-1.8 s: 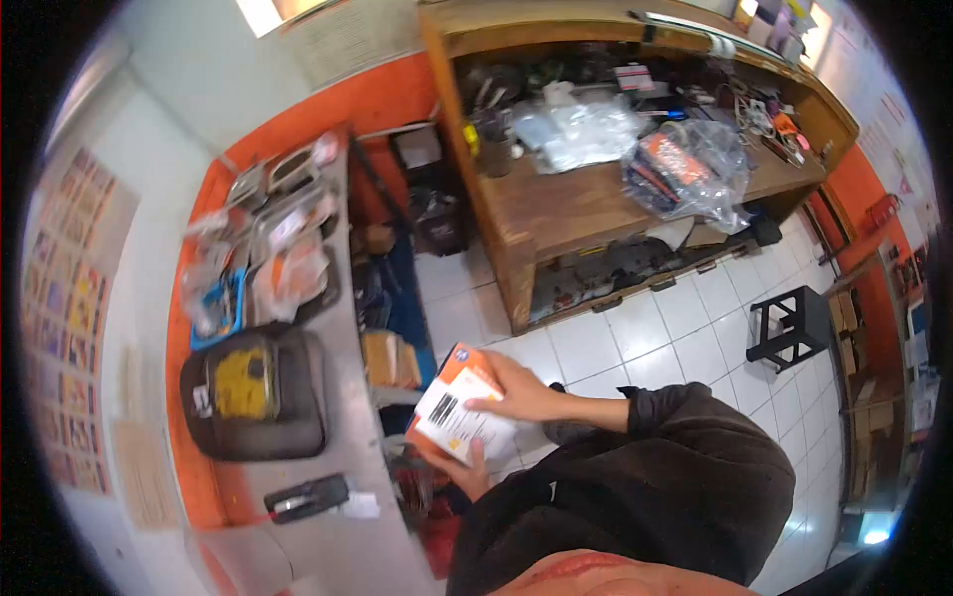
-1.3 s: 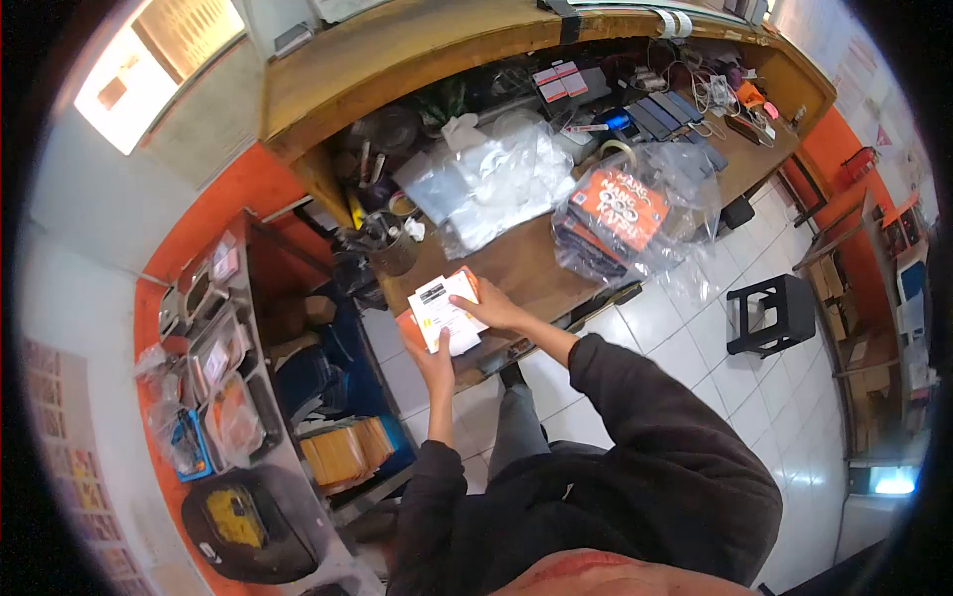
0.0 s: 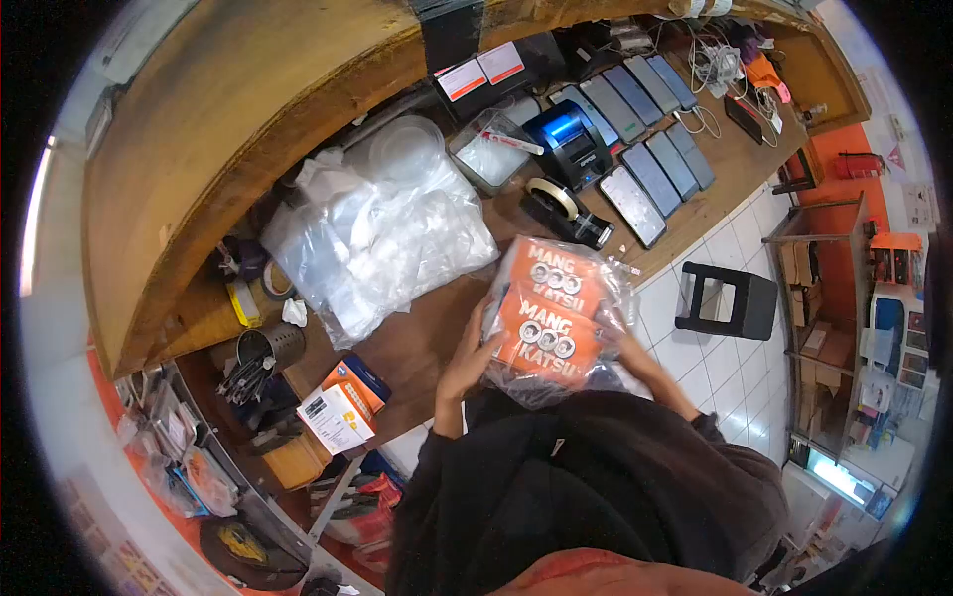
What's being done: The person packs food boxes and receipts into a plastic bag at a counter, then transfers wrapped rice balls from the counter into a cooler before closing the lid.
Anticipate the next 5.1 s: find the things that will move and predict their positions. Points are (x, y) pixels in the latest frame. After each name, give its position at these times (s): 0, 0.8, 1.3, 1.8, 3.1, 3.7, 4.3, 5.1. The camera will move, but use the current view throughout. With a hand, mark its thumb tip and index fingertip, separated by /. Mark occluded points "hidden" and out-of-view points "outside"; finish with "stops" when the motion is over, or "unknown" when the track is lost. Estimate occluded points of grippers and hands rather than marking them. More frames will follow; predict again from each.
bag of orange Mang Katsu boxes: (552, 317) (536, 310) (536, 294) (538, 286) stops
clear plastic carrier bag: hidden hidden hidden hidden hidden (407, 239) (437, 328) (498, 273)
left hand: (504, 334)/(487, 300) (524, 356)/(496, 337) (513, 337)/(497, 320) (440, 306)/(397, 316) (359, 299)/(353, 295) (434, 244)/(385, 263) (437, 288)/(370, 296) (455, 361)/(440, 330)
right hand: (610, 311)/(605, 301) (571, 286)/(575, 261) (509, 97)/(498, 80) (518, 82)/(510, 71) (388, 228)/(386, 221) (374, 226)/(380, 218) (460, 405)/(463, 393) (579, 171)/(567, 186)

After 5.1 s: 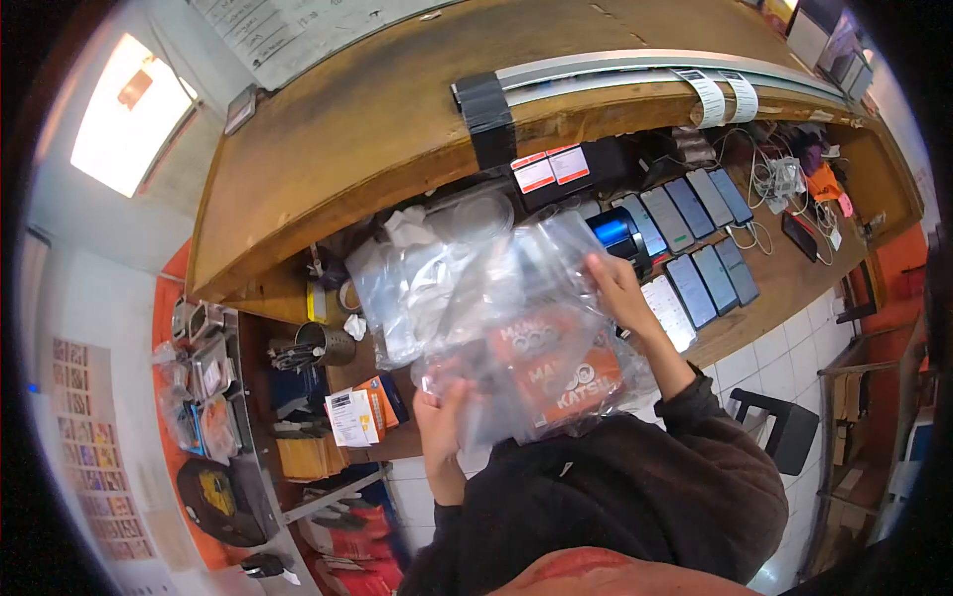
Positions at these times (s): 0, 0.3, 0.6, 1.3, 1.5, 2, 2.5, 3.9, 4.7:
clear plastic carrier bag: (506, 328) (469, 323) (463, 342) (473, 402) (489, 432) (484, 534) (562, 583) outside (481, 590)
left hand: (451, 381)/(452, 360) (426, 348)/(432, 346) (415, 347)/(418, 348) (453, 401)/(454, 381) (486, 432)/(481, 435) (409, 561)/(424, 543) outside outside outside
right hand: (588, 261)/(583, 274) (592, 191)/(595, 184) (586, 195)/(588, 184) (516, 358)/(518, 346) (527, 486)/(518, 468) (577, 523)/(581, 515) outside (736, 574)/(738, 563) (528, 552)/(513, 544)

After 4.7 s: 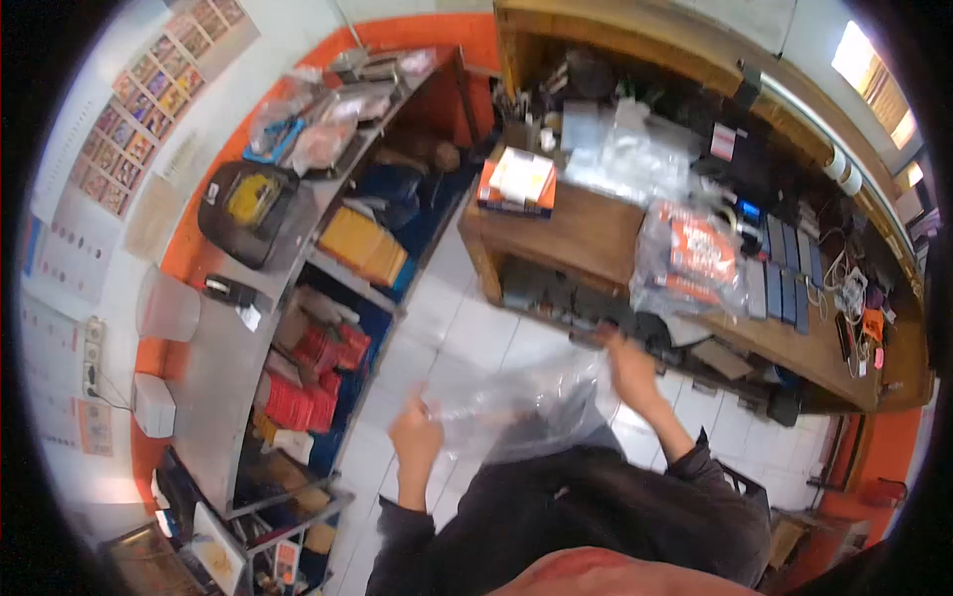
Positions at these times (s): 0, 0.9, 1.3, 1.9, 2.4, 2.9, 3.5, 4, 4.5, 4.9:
orange food box with white label: (518, 180) (518, 180) (518, 180) (518, 180) (519, 182) (569, 179) (589, 209) stops
clear plastic carrier bag: (518, 405) (527, 331) (585, 230) (576, 248) stops
small clear plastic bag: hidden hidden hidden hidden hidden hidden hidden (606, 125) (557, 163) (541, 205)
left hand: (434, 403)/(429, 405) (420, 345)/(446, 346) (506, 244)/(518, 234) (579, 240)/(578, 215) (483, 157)/(486, 166) (516, 200)/(516, 200) (574, 122)/(570, 130) (601, 114)/(596, 112) (536, 221)/(524, 224) (532, 200)/(528, 198)
right hand: (612, 369)/(606, 350) (617, 269)/(604, 274) (642, 169)/(640, 162) (599, 252)/(579, 223) (528, 170)/(534, 171) (588, 148)/(585, 134) (638, 104)/(638, 116) (616, 121)/(621, 105) (571, 164)/(559, 156) (543, 230)/(530, 230)

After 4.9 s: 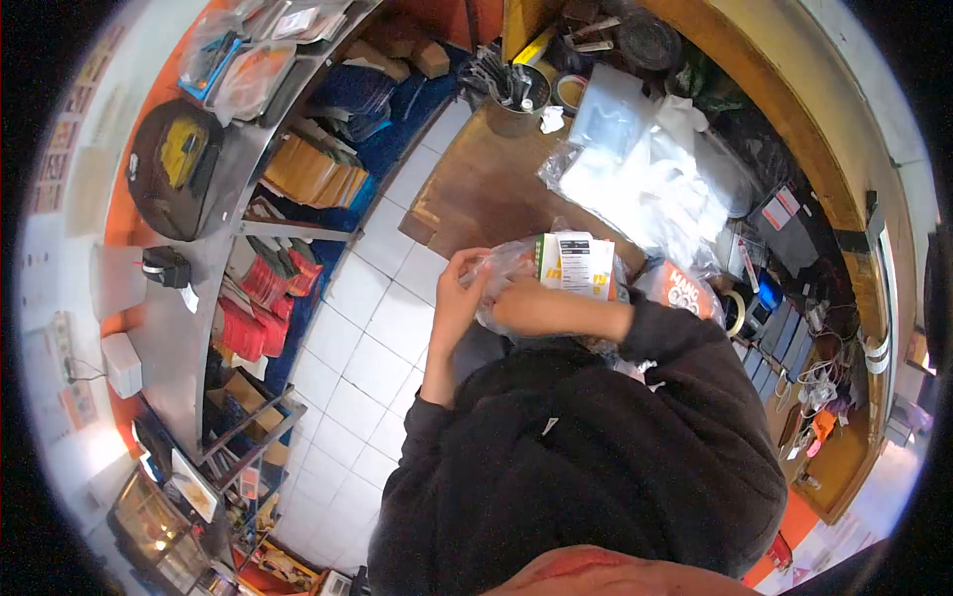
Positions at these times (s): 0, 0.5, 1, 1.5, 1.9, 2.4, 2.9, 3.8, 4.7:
orange food box with white label: (576, 267) (570, 272) (568, 277) (564, 284) (555, 284) (552, 288) (572, 324) (568, 300) (579, 279)
clear plastic carrier bag: (558, 291) (558, 283) (559, 276) (553, 282) (553, 283) (537, 292) (562, 309) (593, 292) (586, 310)
left hand: (490, 268)/(487, 254) (528, 239)/(529, 227) (542, 240)/(534, 233) (491, 293)/(473, 262) (529, 347)/(514, 320) (478, 356)/(469, 334) (500, 328)/(518, 318) (555, 303)/(565, 281) (595, 320)/(600, 320)
right hand: (494, 313)/(480, 303) (607, 235)/(609, 234) (594, 228)/(603, 220) (644, 244)/(663, 227) (582, 309)/(594, 290) (578, 301)/(581, 257) (667, 280)/(661, 291) (625, 315)/(637, 263) (568, 310)/(563, 294)

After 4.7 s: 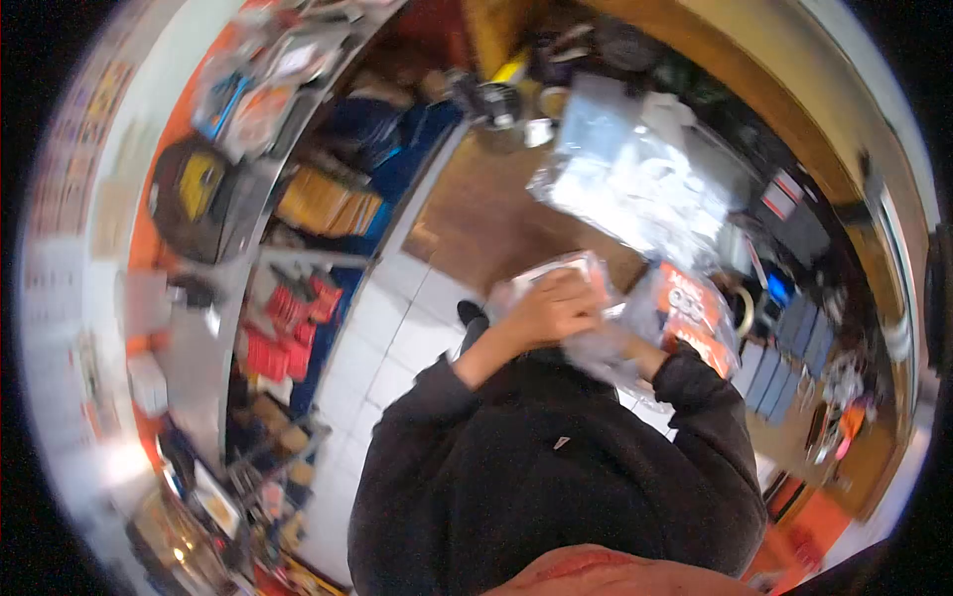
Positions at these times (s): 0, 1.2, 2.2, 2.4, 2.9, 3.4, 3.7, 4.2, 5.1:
orange food box with white label: (560, 283) (585, 311) (529, 258) (532, 258) (547, 255) (547, 253) (531, 245) stops
clear plastic carrier bag: (578, 316) (575, 331) (502, 243) (516, 233) (507, 247) (518, 243) (511, 259) (508, 254) (510, 249)
thin white cable tie: hidden hidden (553, 265) (546, 269) (527, 281) (516, 280) (546, 265) (538, 259) (538, 256)
left hand: (581, 323)/(586, 323) (602, 357)/(623, 348) (535, 260)/(538, 258) (547, 257)/(546, 255) (541, 242)/(543, 254) (529, 245)/(532, 236) (522, 258)/(526, 256) (527, 257)/(526, 253) (527, 254)/(529, 249)
right hand: (555, 316)/(549, 301) (751, 253)/(752, 254) (552, 279)/(549, 280) (525, 339)/(518, 345) (524, 263)/(522, 264) (529, 281)/(520, 287) (559, 259)/(558, 259) (544, 267)/(545, 264) (544, 263)/(545, 262)

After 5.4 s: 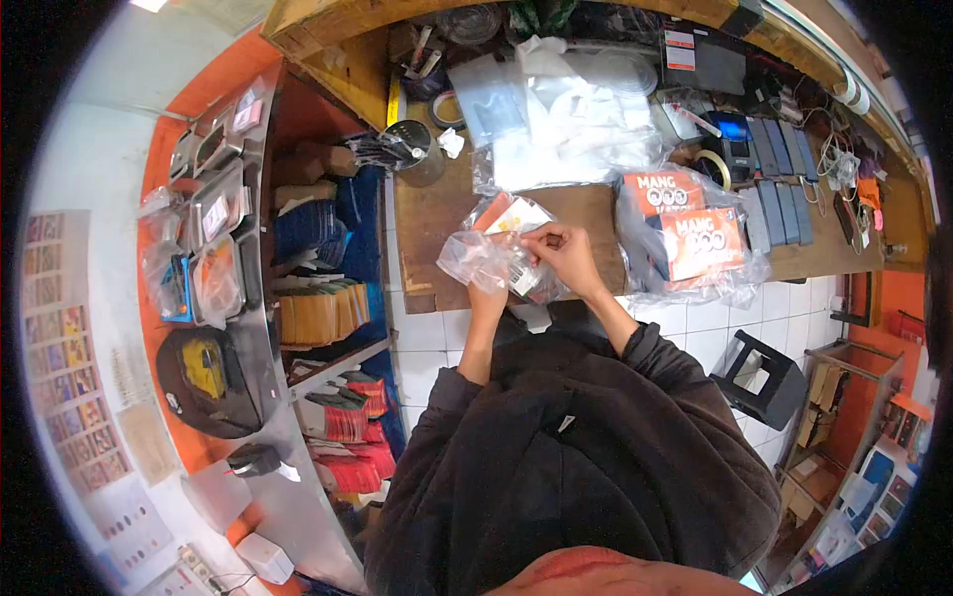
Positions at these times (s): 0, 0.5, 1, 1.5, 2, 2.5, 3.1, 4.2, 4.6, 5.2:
orange food box with white label: (512, 231) (509, 232) (504, 243) (516, 265) (505, 251) stops
bag of orange Mang Katsu boxes: (686, 229) (686, 229) (686, 229) (675, 233) (659, 233) (645, 233) (634, 240) stops
clear plastic carrier bag: (493, 252) (505, 262) (512, 259) (479, 254) (484, 254) (484, 254) (484, 254) (484, 254) (484, 254) (477, 249)
white paper receipt: hidden hidden hidden (861, 103) (861, 103) (861, 123) (744, 270) (734, 258) (754, 270) (532, 277)
left hand: (509, 247)/(507, 239) (519, 250)/(513, 245) (509, 257)/(501, 235) (637, 287)/(638, 246) (742, 291)/(749, 274) (741, 283)/(735, 277) (749, 257)/(745, 254) (734, 233)/(724, 241) (747, 269)/(740, 249) (487, 287)/(466, 277)
right hand: (528, 243)/(527, 243) (527, 240)/(526, 237) (560, 199)/(563, 197) (713, 262)/(736, 262) (797, 227)/(791, 222) (871, 142)/(877, 132) (741, 207)/(733, 208) (750, 255)/(746, 263) (773, 270)/(769, 273) (530, 225)/(503, 208)

